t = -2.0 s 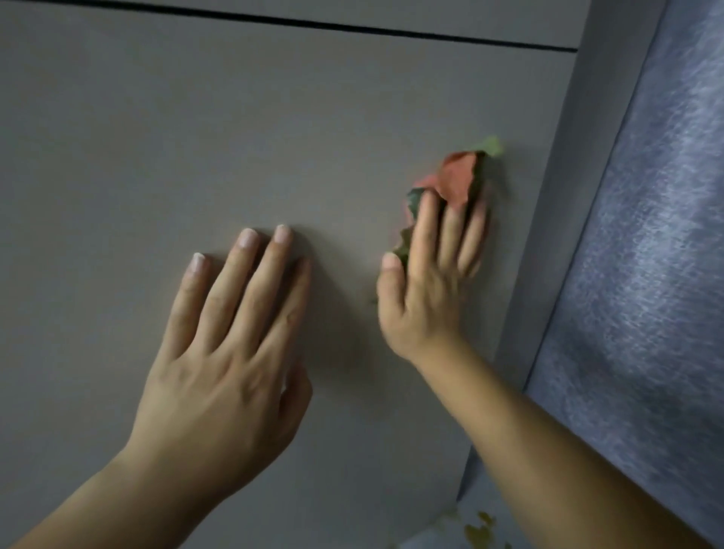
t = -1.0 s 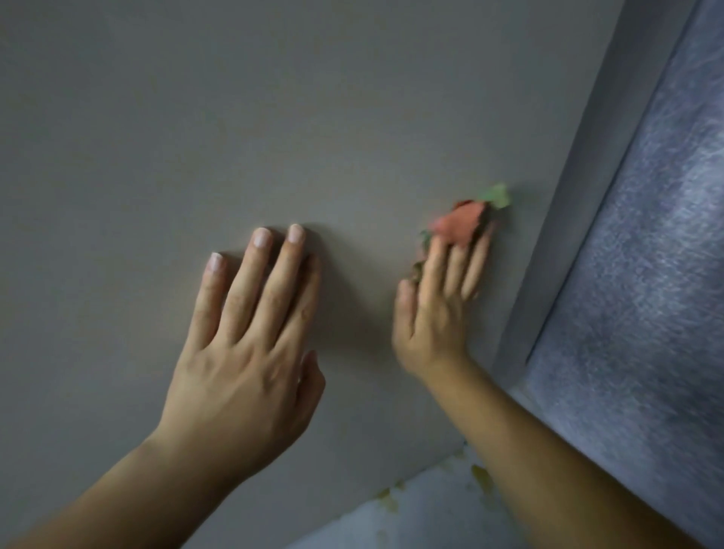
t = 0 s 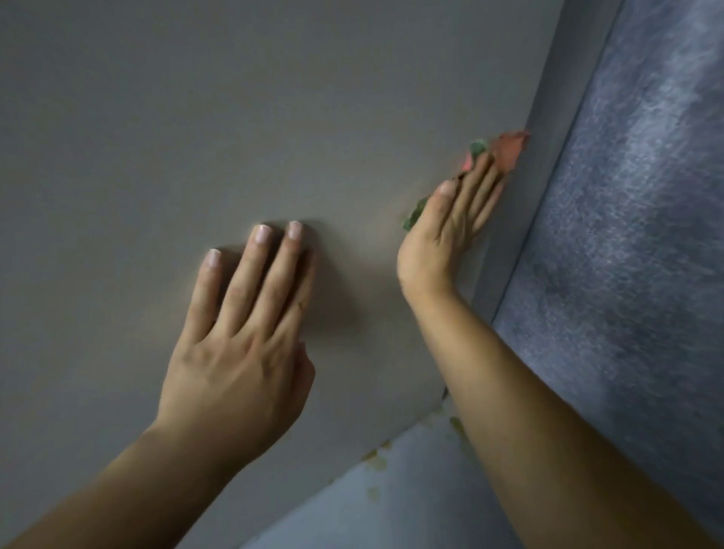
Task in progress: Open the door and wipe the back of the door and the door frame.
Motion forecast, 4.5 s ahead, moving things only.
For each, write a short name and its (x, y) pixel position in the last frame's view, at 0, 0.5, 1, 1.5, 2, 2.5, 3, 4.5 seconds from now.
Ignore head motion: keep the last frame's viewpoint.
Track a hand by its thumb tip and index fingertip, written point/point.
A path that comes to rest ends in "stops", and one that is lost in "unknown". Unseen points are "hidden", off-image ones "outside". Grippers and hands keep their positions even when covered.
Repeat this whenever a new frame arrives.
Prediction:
green and orange cloth: (486, 156) (470, 270) (447, 354) (434, 398) (408, 370) (415, 296) (357, 219) (360, 247)
left hand: (292, 340)/(295, 245) (309, 367)/(321, 288) (335, 395)/(337, 331) (334, 398)/(342, 335) (322, 402)/(338, 336) (283, 374)/(301, 295) (230, 367)/(218, 266) (199, 424)/(181, 333)
right hand: (446, 190)/(474, 171) (437, 279)/(460, 267) (436, 351)/(453, 352) (427, 395)/(434, 395) (391, 380)/(417, 367) (376, 329)/(404, 300) (330, 259)/(334, 210) (308, 294)/(340, 243)

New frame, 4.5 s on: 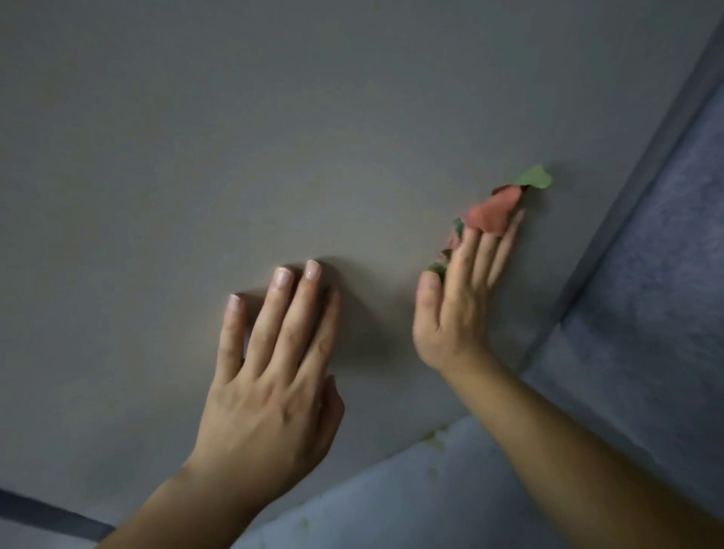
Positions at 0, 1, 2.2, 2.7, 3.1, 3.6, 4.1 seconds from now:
green and orange cloth: (489, 215) (380, 271) (425, 412) (396, 440) (407, 391) (413, 368) (233, 267)
left hand: (319, 374)/(318, 284) (322, 411)/(325, 325) (363, 421)/(376, 365) (359, 421)/(377, 363) (334, 433)/(356, 371) (302, 452)/(327, 381) (298, 487)/(318, 404)
right hand: (429, 259)/(462, 212) (368, 311)/(361, 263) (398, 420)/(422, 410) (377, 444)/(407, 438) (372, 407)/(402, 384) (373, 389)/(397, 364) (286, 302)/(219, 274)

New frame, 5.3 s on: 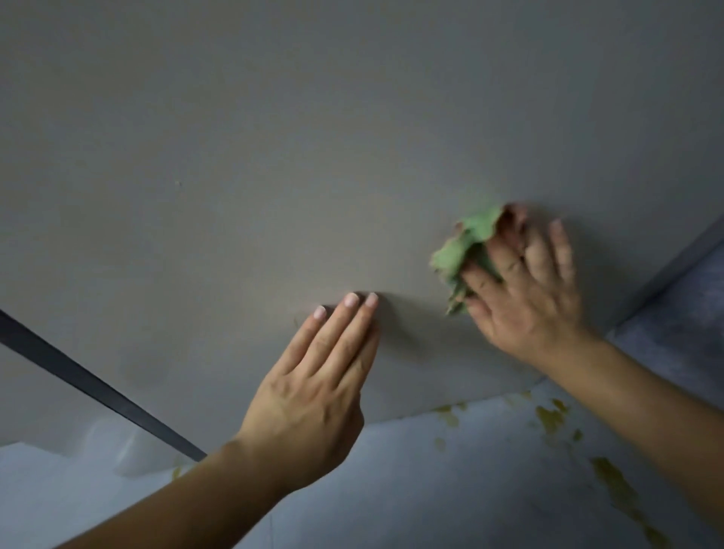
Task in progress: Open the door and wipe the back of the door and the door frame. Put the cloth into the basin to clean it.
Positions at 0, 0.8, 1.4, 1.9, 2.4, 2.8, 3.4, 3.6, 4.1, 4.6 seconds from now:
green and orange cloth: (473, 243) (361, 333) (467, 367) (440, 380) hidden hidden hidden hidden hidden outside
left hand: (344, 396)/(365, 321) (292, 472)/(310, 392) (373, 471)/(375, 392) (446, 381)/(358, 298) unknown
right hand: (462, 280)/(453, 239) (387, 350)/(344, 340) (468, 355)/(481, 344) (466, 325)/(440, 326) unknown

